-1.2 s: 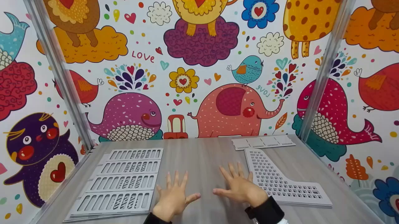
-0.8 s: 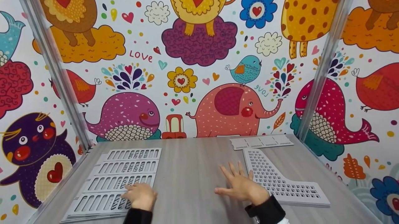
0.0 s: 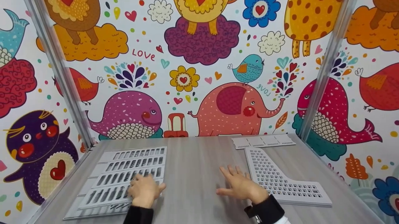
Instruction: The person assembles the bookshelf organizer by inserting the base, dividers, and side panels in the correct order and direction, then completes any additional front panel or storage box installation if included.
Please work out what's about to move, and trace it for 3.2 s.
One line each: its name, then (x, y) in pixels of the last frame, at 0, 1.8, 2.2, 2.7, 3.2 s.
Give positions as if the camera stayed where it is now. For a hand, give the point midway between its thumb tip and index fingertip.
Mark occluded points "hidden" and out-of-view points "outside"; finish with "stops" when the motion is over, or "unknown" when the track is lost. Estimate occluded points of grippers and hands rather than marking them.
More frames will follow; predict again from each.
gray slotted base panel: (131, 172) (186, 189) (186, 189) (186, 189) (196, 193)
gray L-shaped lattice divider: (273, 177) hidden (271, 166) (244, 141) (236, 141)
left hand: (157, 187) (192, 209) (193, 210) (197, 210) (204, 213)

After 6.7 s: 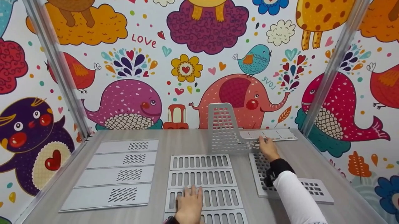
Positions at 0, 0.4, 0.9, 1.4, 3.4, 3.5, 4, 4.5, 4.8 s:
gray L-shaped lattice divider: (227, 134) (227, 134) (215, 134) (212, 134) (190, 136) stops
right hand: (264, 140) (262, 142) (251, 142) (249, 143) (228, 156) (225, 160) (225, 162) (237, 168) (266, 168)

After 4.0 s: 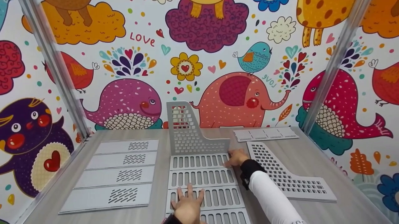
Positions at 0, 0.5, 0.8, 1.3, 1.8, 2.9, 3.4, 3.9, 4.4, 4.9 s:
gray L-shaped lattice divider: (277, 173) (277, 173) (277, 173) (273, 173) (276, 162) (245, 150) (255, 146) (255, 147) (252, 146) (248, 147)
right hand: (226, 161) (238, 167) (267, 167) (277, 178) (277, 162) (251, 148) (259, 145) (259, 145) (258, 147) (253, 149)

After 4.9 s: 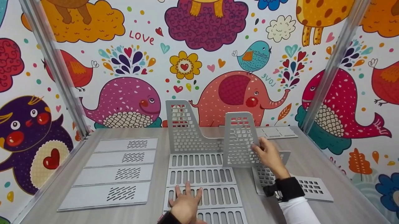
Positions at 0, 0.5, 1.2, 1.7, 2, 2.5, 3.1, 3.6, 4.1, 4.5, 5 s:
gray slotted base panel: (201, 185) (201, 185) (201, 185) (201, 185) (201, 185) (201, 185) (201, 185) (201, 185) (203, 185) (202, 182) (201, 176)
gray L-shaped lattice divider: (246, 146) (247, 146) (244, 146) (228, 145) (218, 144) (206, 146) (192, 146) (191, 140) stops
gray L-shaped lattice divider: (267, 176) (267, 176) (267, 176) (267, 176) (267, 176) (267, 176) (267, 176) (267, 176) (259, 170) (264, 172) (266, 171)
left hand: (203, 209) (202, 209) (202, 209) (206, 209) (206, 209) (205, 209) (206, 208) (205, 208) (213, 216) (211, 216) (211, 212)
right hand: (252, 148) (286, 144) (281, 150) unknown

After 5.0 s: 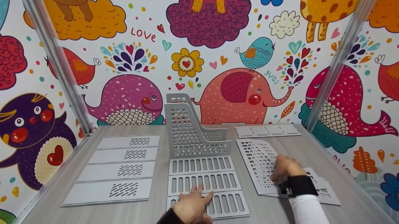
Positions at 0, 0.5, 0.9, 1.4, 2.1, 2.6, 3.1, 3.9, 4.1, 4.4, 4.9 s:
gray L-shaped lattice divider: (266, 168) (268, 169) (268, 168) (264, 154) (255, 145) (255, 146) (238, 148) (234, 149) (224, 148) (213, 148) (198, 150)
right hand: (274, 175) (275, 176) (274, 175) (264, 158) (258, 150) (256, 148) (240, 153) (266, 162) (258, 162) (249, 163) (236, 164)

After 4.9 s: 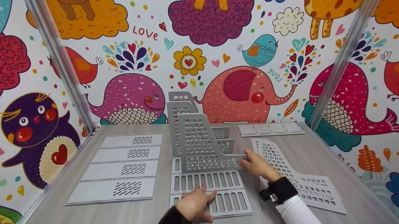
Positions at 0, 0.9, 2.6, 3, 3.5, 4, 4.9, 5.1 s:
gray L-shaped lattice divider: (282, 172) (282, 172) (282, 172) (276, 172) (281, 170) (283, 173) (263, 156) (264, 155)
left hand: (214, 209) (213, 207) (208, 204) (207, 202) stops
right hand: (239, 163) (240, 176) (244, 179) (273, 171) (280, 169) (284, 174) (264, 147) (264, 148)

